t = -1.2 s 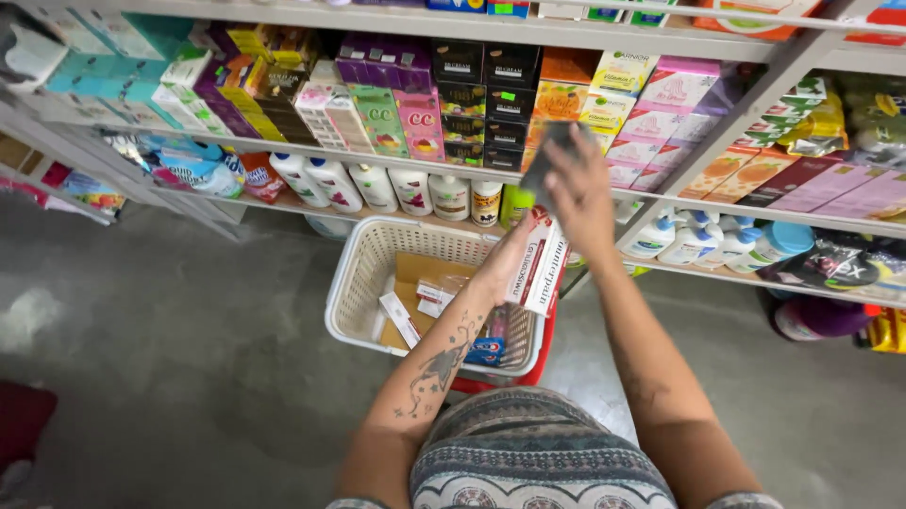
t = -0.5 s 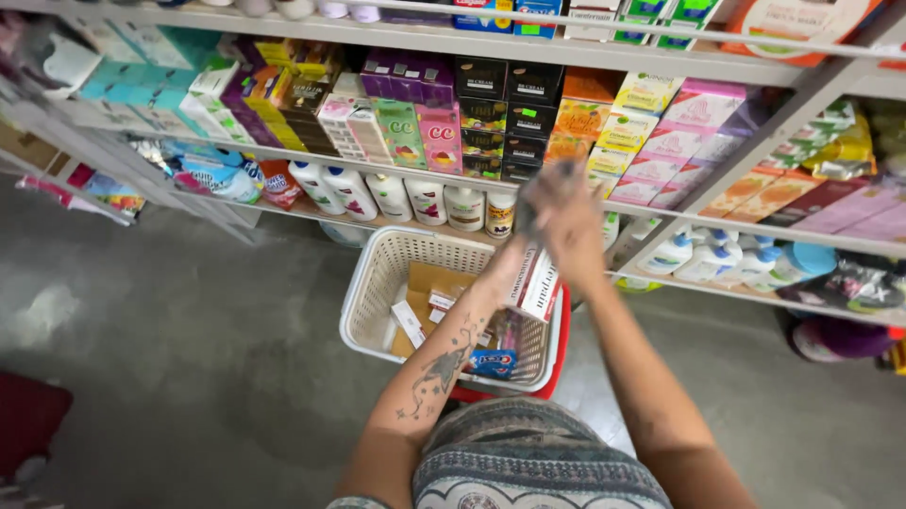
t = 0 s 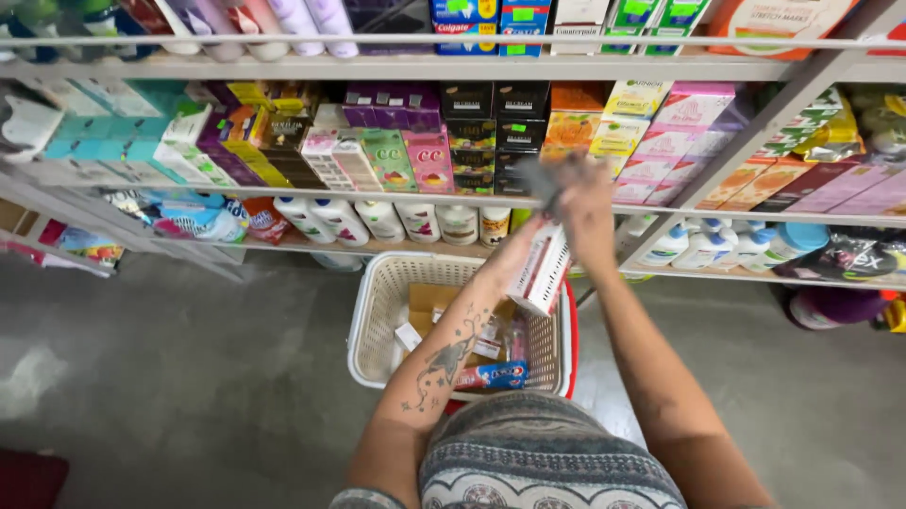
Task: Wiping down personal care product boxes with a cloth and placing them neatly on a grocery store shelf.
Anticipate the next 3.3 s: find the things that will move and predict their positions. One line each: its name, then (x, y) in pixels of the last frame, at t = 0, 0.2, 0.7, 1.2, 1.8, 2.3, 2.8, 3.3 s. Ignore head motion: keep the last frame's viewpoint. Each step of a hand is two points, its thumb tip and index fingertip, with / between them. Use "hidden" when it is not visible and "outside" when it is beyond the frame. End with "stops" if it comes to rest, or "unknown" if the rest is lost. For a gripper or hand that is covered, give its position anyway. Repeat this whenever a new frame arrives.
white and red Counterpain box: (542, 267) (534, 264) (558, 251) (541, 267) (521, 227) (537, 214) (522, 223) (513, 219)
dark grey cloth: (546, 184) (539, 185) (595, 187) (542, 192) (525, 268) (527, 303) (600, 243) (580, 237)
left hand: (536, 208)/(567, 229) (534, 208)/(555, 221) (565, 229)/(559, 211) (545, 201)/(564, 240) (506, 188)/(542, 205) (543, 173)/(520, 155) (511, 194)/(538, 200) (471, 194)/(523, 188)
right hand: (566, 193)/(571, 153) (546, 205)/(558, 162) (612, 153)/(609, 165) (565, 180)/(612, 138) (519, 266)/(522, 219) (514, 258)/(558, 206) (663, 192)/(627, 182) (599, 201)/(598, 190)

